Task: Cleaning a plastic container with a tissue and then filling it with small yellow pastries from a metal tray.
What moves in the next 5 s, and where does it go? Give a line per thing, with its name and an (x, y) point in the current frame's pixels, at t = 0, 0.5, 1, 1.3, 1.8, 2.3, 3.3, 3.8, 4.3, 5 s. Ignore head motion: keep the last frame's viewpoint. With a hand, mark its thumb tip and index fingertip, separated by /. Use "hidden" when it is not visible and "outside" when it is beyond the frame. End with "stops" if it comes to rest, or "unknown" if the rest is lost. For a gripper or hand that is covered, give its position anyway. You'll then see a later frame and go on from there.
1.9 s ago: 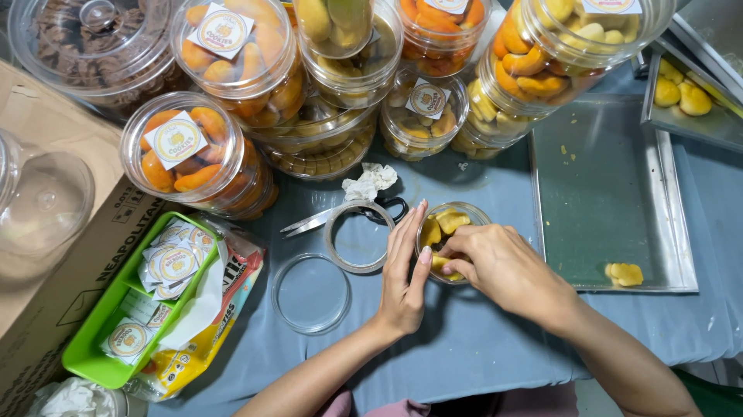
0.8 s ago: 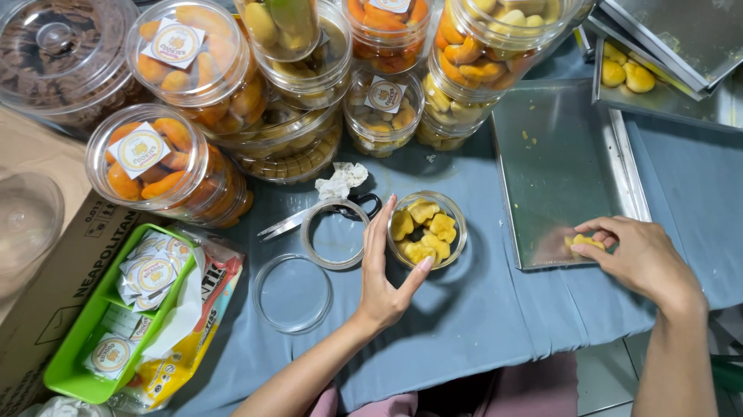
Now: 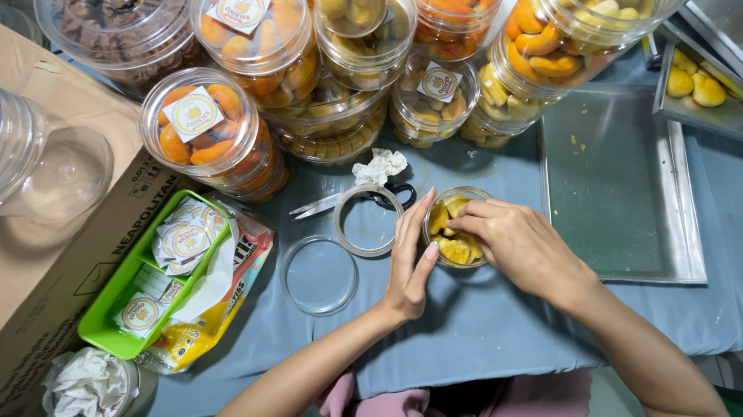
stack of empty metal trays: (714, 35) (714, 35) (714, 35) outside outside (723, 275) (554, 194) stops
metal tray of yellow pastries: (702, 93) (702, 93) (702, 93) (702, 93) (702, 93) (702, 93) outside outside outside (656, 213)
yellow oval pastry: hidden hidden hidden hidden hidden (712, 96) (712, 96) (721, 94) outside (607, 258)
yellow oval pastry: hidden hidden hidden hidden hidden (715, 69) (715, 69) (723, 66) outside (622, 224)
yellow oval pastry: hidden hidden hidden hidden hidden outside outside outside outside (660, 246)
yellow oval pastry: hidden hidden hidden hidden hidden (682, 89) (682, 89) (695, 84) (719, 224) (591, 252)
yellow flower-shaped pastry: hidden hidden hidden hidden hidden (687, 63) (687, 63) (696, 61) (715, 185) (593, 221)
yellow oval pastry: hidden hidden hidden hidden hidden outside outside outside outside (691, 248)
left hand: (433, 247)/(431, 195) (432, 247)/(432, 194) (434, 252)/(436, 200) (441, 255)/(440, 202) (441, 250)/(440, 200) (432, 250)/(433, 201) (431, 253)/(433, 205) (437, 253)/(440, 204) (428, 256)/(432, 207) (443, 261)/(431, 209)
right hand: (472, 228)/(457, 233) (468, 228)/(456, 235) outside outside unknown

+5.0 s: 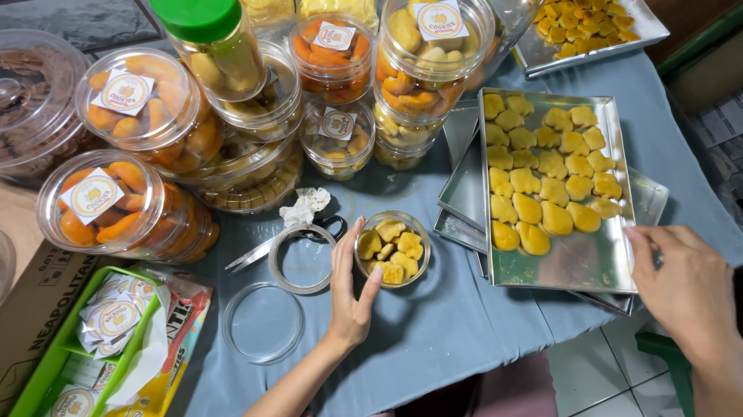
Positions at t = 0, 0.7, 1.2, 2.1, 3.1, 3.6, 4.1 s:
small clear plastic container: (392, 249) (391, 252) (388, 254) (404, 257) (401, 259) (401, 258) (409, 257)
yellow oval pastry: (533, 239) (502, 242) (386, 232) (400, 235) stops
yellow oval pastry: (527, 208) (527, 208) (527, 208) (526, 211) (390, 253) (392, 253) (429, 250)
left hand: (377, 270)/(361, 225) (363, 261)/(361, 224) (360, 260)/(362, 223) (392, 274)/(363, 226) (386, 270)/(378, 234) (388, 271)/(378, 232) (383, 266)/(369, 224)
right hand: (632, 238)/(636, 234) (507, 272)/(500, 229) (403, 239)/(393, 237) (522, 230)/(527, 194) (393, 247)/(386, 244) (389, 246)/(390, 246) (537, 218)/(546, 197)

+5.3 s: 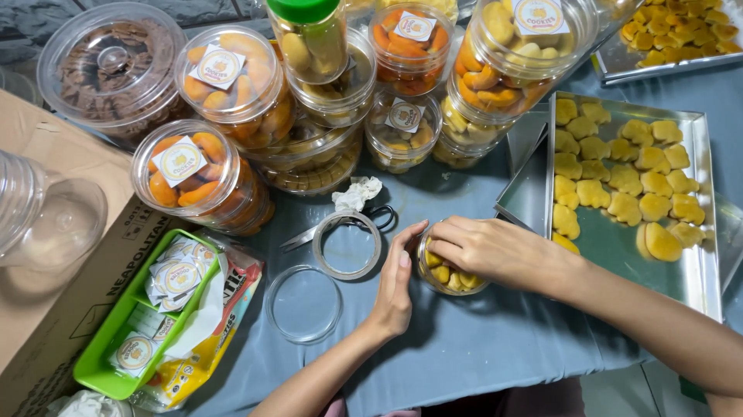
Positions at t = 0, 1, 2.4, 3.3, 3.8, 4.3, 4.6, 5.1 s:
yellow oval pastry: (565, 243) (563, 251) (442, 236) (475, 247) hidden hidden hidden hidden
yellow flower-shaped pastry: (565, 221) (565, 221) (565, 221) (567, 227) (471, 256) (452, 241) (472, 242) (472, 242)
yellow oval pastry: (659, 242) (659, 242) (659, 242) (659, 242) (659, 242) (659, 242) (659, 242) (645, 251)
left hand: (402, 254)/(424, 225) (449, 278)/(426, 237) (453, 285)/(431, 226) (432, 262)/(436, 234) (467, 305)/(436, 232) (466, 300)/(439, 231) (431, 263)/(419, 219) (439, 269)/(429, 231)
right hand: (447, 254)/(448, 250) (558, 274)/(566, 243) (457, 248)/(455, 249) (558, 241)/(570, 218) (466, 273)/(465, 242) (463, 254)/(456, 237) (545, 230)/(545, 215) (629, 267)/(648, 239)

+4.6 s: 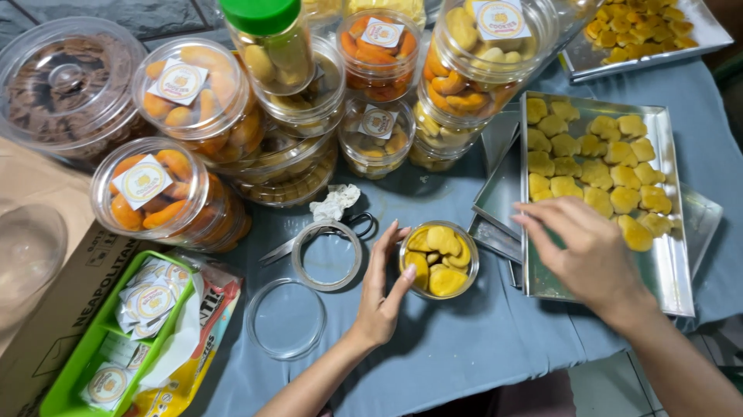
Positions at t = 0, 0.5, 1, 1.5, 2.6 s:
yellow oval pastry: (635, 233) (616, 242) (467, 250) (445, 253) (459, 263)
left hand: (410, 268)/(396, 225) (418, 273)/(406, 236) (427, 279)/(412, 233) (429, 281)/(410, 233) (439, 292)/(407, 235)
right hand: (519, 229)/(519, 213) (602, 259)/(618, 230) (469, 268)/(461, 235) (435, 251)/(431, 242) (532, 212)/(529, 189)

